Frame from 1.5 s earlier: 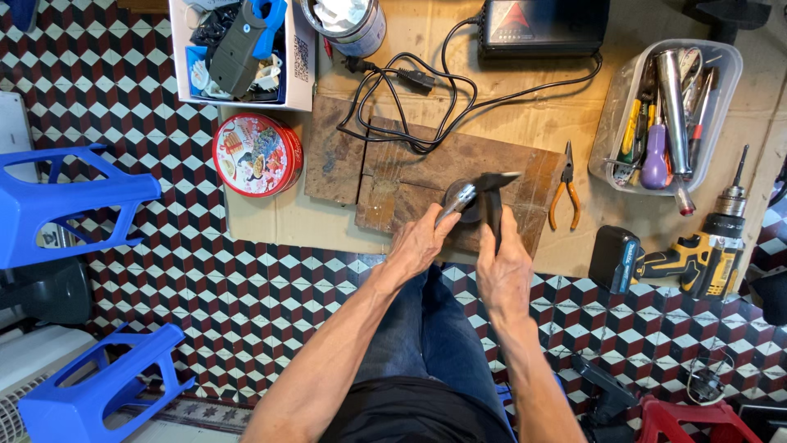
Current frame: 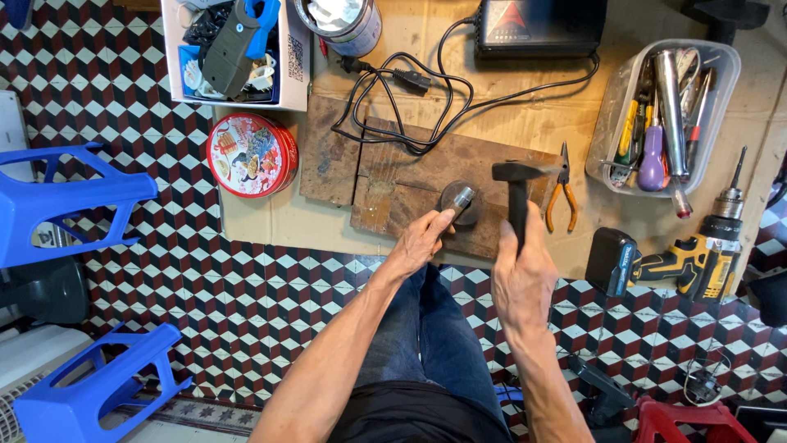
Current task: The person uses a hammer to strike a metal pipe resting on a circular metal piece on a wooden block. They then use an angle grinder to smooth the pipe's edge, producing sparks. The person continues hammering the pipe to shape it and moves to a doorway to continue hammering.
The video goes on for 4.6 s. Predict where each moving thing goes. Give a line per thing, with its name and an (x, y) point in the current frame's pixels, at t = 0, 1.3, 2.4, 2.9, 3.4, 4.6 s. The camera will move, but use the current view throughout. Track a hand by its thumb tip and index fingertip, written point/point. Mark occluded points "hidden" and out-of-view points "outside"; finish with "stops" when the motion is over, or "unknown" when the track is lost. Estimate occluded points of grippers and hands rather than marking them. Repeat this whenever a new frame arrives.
hammer with dark wooden handle: (518, 199) (494, 205) (499, 215) (498, 214) (502, 221) (519, 208)
long metal pipe: (450, 212) (447, 215) (445, 291) (452, 280) (421, 257) (452, 214)
left hand: (447, 213)/(449, 234) (443, 204)/(450, 237) (448, 310)/(460, 280) (456, 301)/(470, 270) (452, 216)/(454, 232) (459, 220)/(440, 226)
right hand: (505, 226)/(519, 203) (490, 226)/(504, 206) (494, 238)/(507, 229) (493, 238)/(507, 229) (495, 246)/(506, 235) (502, 231)/(516, 211)

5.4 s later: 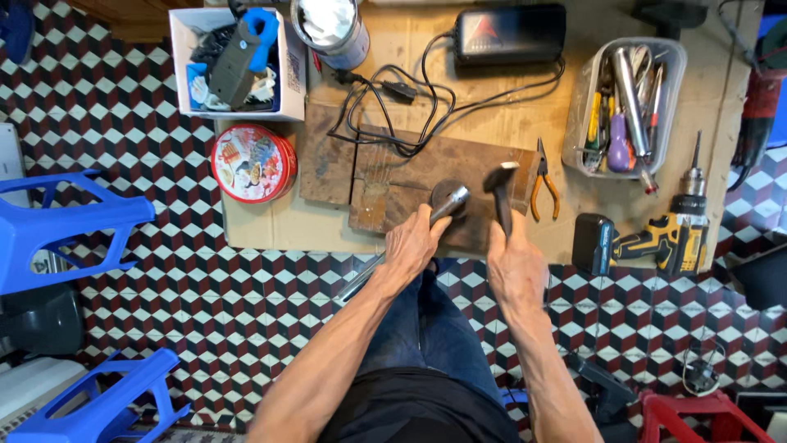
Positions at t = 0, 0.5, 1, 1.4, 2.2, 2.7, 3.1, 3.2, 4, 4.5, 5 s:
hammer with dark wooden handle: (502, 202) (509, 184) (506, 207) (506, 207) (507, 183) (500, 211) (503, 189) (514, 186) (496, 204) (504, 216) (492, 184)
long metal pipe: (430, 219) (445, 267) (466, 292) (477, 282) (443, 221) (444, 218) (445, 216) (445, 213) (443, 219) stops
left hand: (449, 218)/(429, 216) (455, 276)/(452, 249) (468, 300)/(477, 273) (474, 298)/(476, 279) (435, 234)/(433, 243) (436, 230)/(434, 247) (435, 227)/(433, 246) (435, 226)/(433, 243) (439, 232)/(425, 235) (436, 232)/(428, 222) (438, 231)/(431, 210)
right hand: (494, 229)/(504, 217) (510, 221)/(522, 191) (506, 268)/(508, 247) (490, 302)/(487, 264) (495, 190)/(523, 171) (491, 219)/(501, 199) (492, 214)/(505, 187) (500, 210)/(515, 184) (489, 225)/(499, 200) (497, 234)/(508, 210) (484, 210)/(494, 182)

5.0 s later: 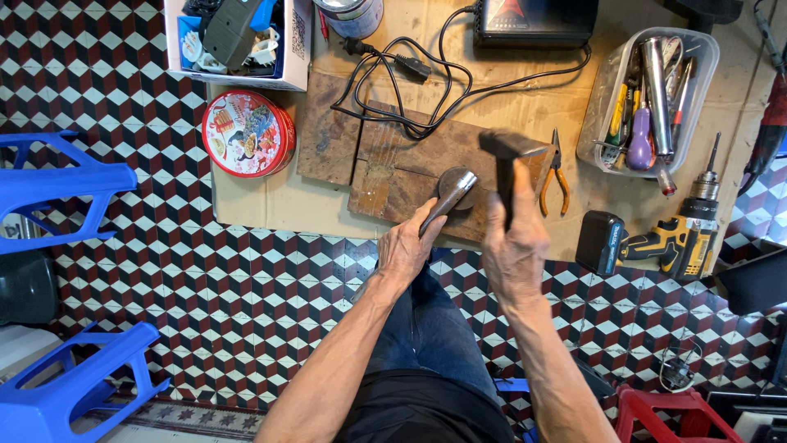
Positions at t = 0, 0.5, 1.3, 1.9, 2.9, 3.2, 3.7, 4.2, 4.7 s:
hammer with dark wooden handle: (507, 175) (525, 185) (527, 250) (455, 291) (551, 350) (519, 330) (523, 313) (615, 303) (571, 319)
long metal pipe: (441, 207) (443, 206) (410, 252) (425, 226) (463, 234) (447, 224) (454, 226) (474, 184) (491, 188)
left hand: (441, 220)/(434, 197) (436, 217)/(435, 231) (439, 205)/(433, 202) (449, 195)/(448, 205) (455, 247)/(484, 216) (438, 244)/(473, 212) (440, 246)/(479, 219) (473, 205)/(484, 191) (485, 209)/(486, 186)
right hand: (494, 201)/(507, 172) (516, 202)/(533, 173) (507, 260)/(520, 246) (402, 300)/(429, 273) (511, 357)/(520, 349) (484, 337)/(511, 325) (485, 323)/(512, 316) (558, 308)/(613, 287) (528, 316)/(585, 291)

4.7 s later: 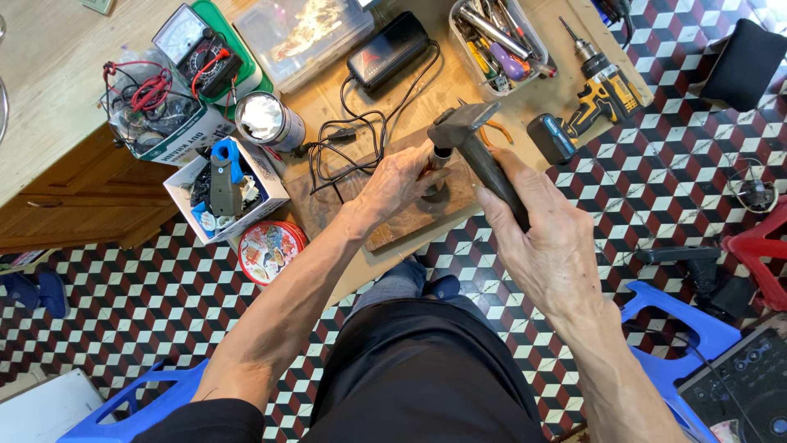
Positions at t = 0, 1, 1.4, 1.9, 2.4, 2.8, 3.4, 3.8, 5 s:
hammer with dark wooden handle: (487, 167) (498, 179) (479, 164) (468, 160) (467, 173) (536, 127) (485, 141) (457, 171) (549, 220)
long metal pipe: (439, 160) (435, 158) (435, 156) (434, 162) (436, 166) (441, 156) (443, 154) (432, 168) (447, 177)
left hand: (447, 175)/(435, 161) (446, 175)/(434, 159) (446, 171)/(439, 154) (434, 173)/(445, 148) (432, 173)/(438, 150) (442, 170)/(438, 152) (450, 167)/(448, 139) (451, 161)/(447, 148) (441, 187)/(438, 166)
right hand: (483, 193)/(497, 153) (492, 208)/(501, 167) (485, 198)/(495, 156) (477, 198)/(485, 167) (475, 199)/(486, 166) (535, 194)/(575, 124) (502, 204)/(505, 148) (471, 210)/(467, 164) (532, 246)/(552, 225)

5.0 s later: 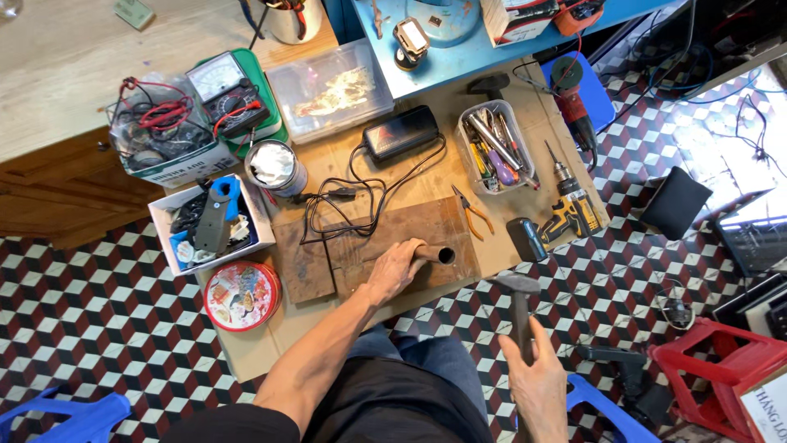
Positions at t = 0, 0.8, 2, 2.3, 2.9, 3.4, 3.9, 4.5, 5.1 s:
hammer with dark wooden handle: (520, 316) (427, 207) hidden hidden hidden (435, 233) (480, 230) stops
long metal pipe: (432, 253) (299, 319) (320, 223) (345, 240) (371, 258) (327, 300) (405, 277) (409, 259) (413, 231)
round grooved metal pulley: hidden (415, 242) (434, 219) (412, 220) (389, 235) (386, 265) (404, 259) stops
left hand: (424, 261)/(426, 242) (395, 261)/(390, 245) (391, 216)/(402, 212) (373, 228)/(389, 211) (360, 249)/(373, 231) (380, 269)/(371, 267) (413, 263)/(401, 249) (424, 251)/(410, 239) (429, 235)/(415, 227)
right hand: (502, 338)/(521, 320) (447, 215)/(421, 223) (442, 238)/(426, 208) (417, 251)/(419, 191) (408, 263)/(399, 206) (448, 249)/(449, 227) (485, 250)/(488, 247) (490, 252)/(496, 234) (491, 270)/(489, 220)

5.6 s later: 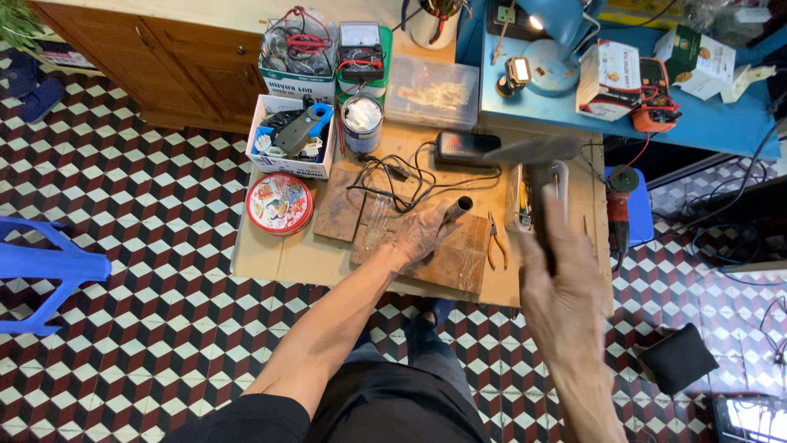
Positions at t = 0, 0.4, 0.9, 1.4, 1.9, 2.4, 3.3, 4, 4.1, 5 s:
hammer with dark wooden handle: (537, 191) (497, 222) (504, 204) (598, 234) (469, 226) (525, 390) (536, 293) (499, 211) (495, 208) (486, 208)
long metal pipe: (451, 214) (448, 214) (449, 215) (450, 216) (440, 221) (428, 218) (394, 209) (372, 203) (368, 204) (368, 190)
round grooved metal pulley: (419, 251) (419, 251) (419, 251) (419, 251) (419, 251) (419, 251) (435, 234) (476, 221) (473, 223) (463, 225)
left hand: (467, 218)/(457, 200) (467, 216)/(457, 198) (466, 218)/(460, 199) (464, 219)/(454, 199) (453, 220)/(456, 200) (443, 228)/(438, 211) (430, 215)/(433, 215) (442, 214)/(444, 207) (438, 216)/(441, 210) (429, 204)/(433, 204)
right hand: (528, 246)/(555, 199) (490, 265)/(500, 222) (494, 249)/(508, 199) (520, 245)/(544, 208) (466, 268)/(485, 225) (499, 402)/(524, 392) (521, 312)/(534, 299) (507, 210)/(482, 222) (499, 210)/(478, 224) (481, 223)/(470, 217)

